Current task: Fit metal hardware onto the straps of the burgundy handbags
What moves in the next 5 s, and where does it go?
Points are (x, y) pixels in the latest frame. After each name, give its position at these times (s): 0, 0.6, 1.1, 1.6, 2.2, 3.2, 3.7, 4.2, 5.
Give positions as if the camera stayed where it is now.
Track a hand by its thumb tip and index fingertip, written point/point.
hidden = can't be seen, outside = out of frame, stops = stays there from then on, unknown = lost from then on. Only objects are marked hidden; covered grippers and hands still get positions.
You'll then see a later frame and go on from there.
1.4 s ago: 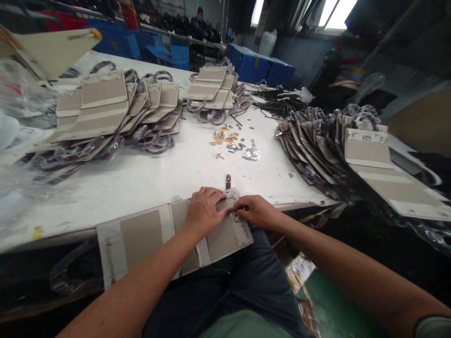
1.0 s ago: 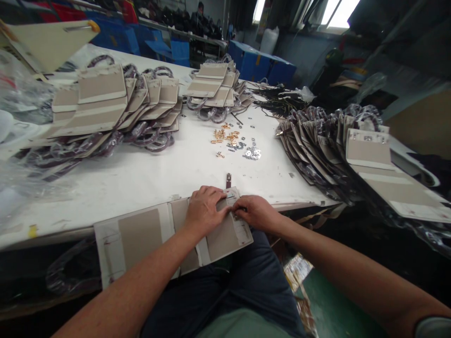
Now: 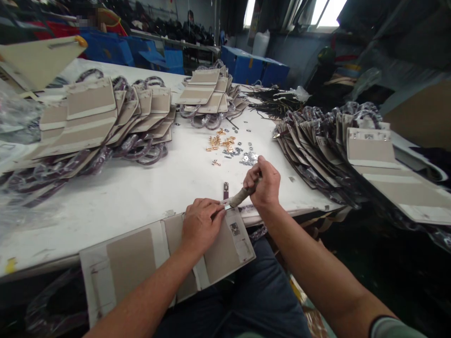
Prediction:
burgundy handbag panel with beige lining: (169, 263) (171, 260) hidden hidden (175, 269) (176, 263) (176, 260) (174, 261) (172, 263)
wooden-handled metal hand tool: (238, 198) (233, 190) (226, 189) (226, 193) (229, 199) (254, 222) (253, 217) (245, 226) (247, 221)
left hand: (223, 211)/(225, 209) (218, 208)/(217, 203) unknown
right hand: (259, 156)/(257, 174) (214, 182)/(225, 200) (206, 179)/(220, 200) (216, 179)/(225, 200) (226, 177)/(234, 198) (254, 192)/(255, 210) (268, 186)/(267, 200) (230, 217)/(242, 233) (252, 201)/(252, 223)

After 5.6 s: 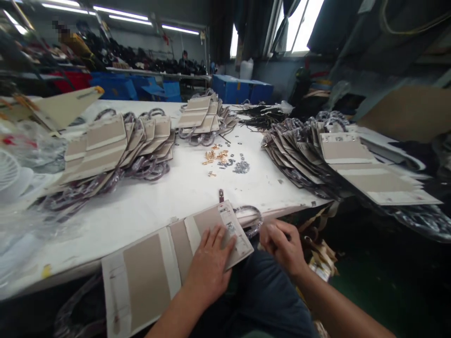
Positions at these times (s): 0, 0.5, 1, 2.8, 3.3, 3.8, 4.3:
burgundy handbag panel with beige lining: (178, 263) (186, 253) (226, 265) (284, 285) (272, 269) (247, 231) (252, 231)
wooden-handled metal hand tool: (256, 222) (287, 233) hidden hidden (289, 232) (254, 204) (235, 188)
left hand: (229, 264)/(236, 237) (149, 254)/(143, 217) unknown
right hand: (265, 224)/(269, 248) (266, 235)/(258, 221) (290, 192)/(291, 228) (315, 235)/(305, 209) (232, 242)/(229, 239) (221, 211)/(219, 209) (215, 184)/(228, 196)

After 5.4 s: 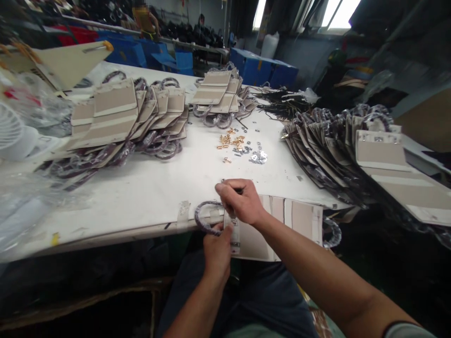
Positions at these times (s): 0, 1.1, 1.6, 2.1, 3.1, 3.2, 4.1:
burgundy handbag panel with beige lining: (276, 230) (278, 233) (275, 228) (276, 221) (275, 222) (272, 226) (260, 228)
wooden-handled metal hand tool: (236, 192) (262, 204) (267, 209) (270, 212) (265, 212) hidden hidden
left hand: (234, 224)/(234, 225) (236, 228)/(233, 225) (224, 225)/(218, 217) (238, 210)/(235, 194) (233, 211)/(233, 195) (232, 212)/(231, 196) (232, 216)/(231, 198)
right hand: (216, 187)/(232, 207) (244, 192)/(253, 208) (243, 196)/(240, 197) (246, 200)/(244, 198) (238, 201)/(235, 200) (238, 197)/(239, 196) (235, 154)/(239, 153)

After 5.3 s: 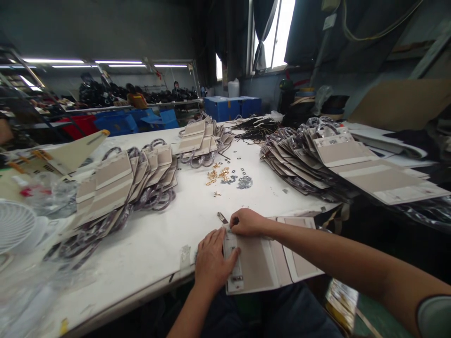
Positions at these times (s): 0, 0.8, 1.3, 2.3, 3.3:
wooden-handled metal hand tool: hidden hidden (251, 213) (223, 208) (227, 210)
left hand: (233, 247)/(224, 229) (230, 226)/(227, 229) (235, 223)/(228, 229) (230, 225)/(228, 227) unknown
right hand: (236, 230)/(231, 231) (236, 228)/(233, 227) (234, 209)/(235, 211) (209, 207)/(224, 215) (216, 209)/(226, 218)

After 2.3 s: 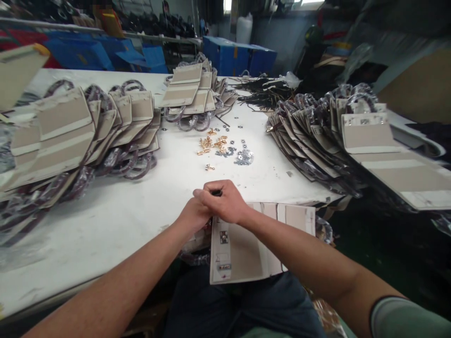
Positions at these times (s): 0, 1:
right hand: (195, 190)/(216, 204) (205, 192)/(218, 206)

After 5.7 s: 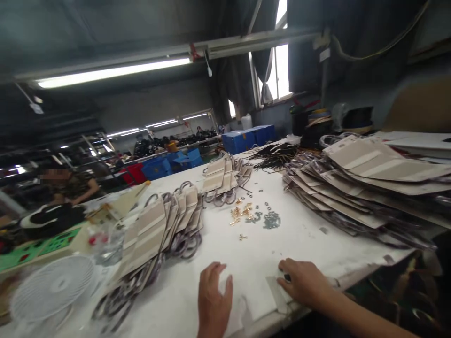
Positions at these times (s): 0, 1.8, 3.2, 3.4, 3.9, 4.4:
burgundy handbag panel with beige lining: (144, 235) (219, 301) outside outside outside outside
wooden-handled metal hand tool: (290, 286) (287, 277) hidden hidden hidden hidden
left hand: (225, 275)/(223, 266) (194, 324)/(186, 302) outside outside/(260, 336) outside/(243, 298) (257, 294)/(256, 273)
right hand: (282, 278)/(282, 273) (284, 276)/(284, 271) outside outside outside outside

